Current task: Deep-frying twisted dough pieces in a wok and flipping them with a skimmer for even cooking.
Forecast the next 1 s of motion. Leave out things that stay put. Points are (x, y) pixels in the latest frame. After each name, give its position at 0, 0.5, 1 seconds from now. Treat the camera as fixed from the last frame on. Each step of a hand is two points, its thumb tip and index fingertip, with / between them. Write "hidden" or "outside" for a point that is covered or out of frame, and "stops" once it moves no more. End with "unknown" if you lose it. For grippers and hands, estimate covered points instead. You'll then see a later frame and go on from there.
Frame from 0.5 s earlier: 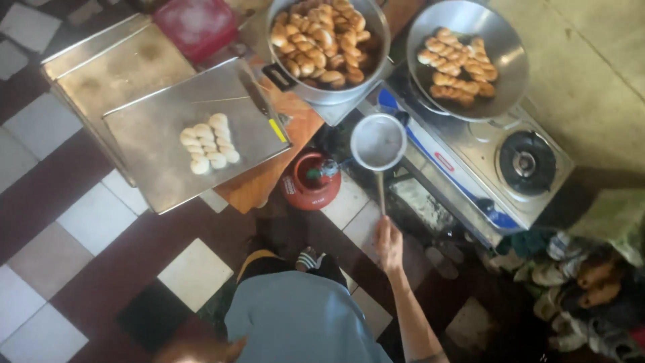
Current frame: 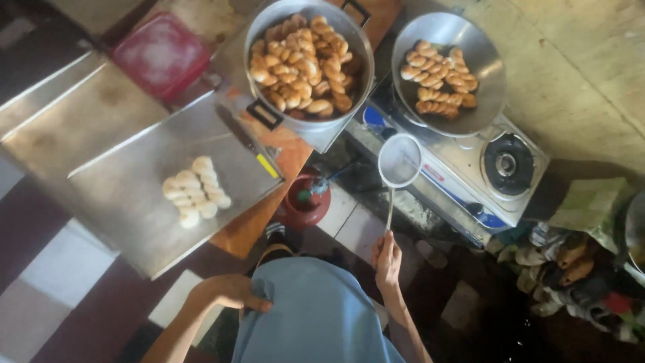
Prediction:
long-handled metal mesh skimmer: (398, 169) (416, 183) (415, 184)
left hand: (275, 302)/(263, 298) (310, 207)/(306, 199) (301, 225)/(299, 216)
right hand: (392, 229)/(381, 246) (401, 242)/(385, 254) (399, 242)/(382, 254)

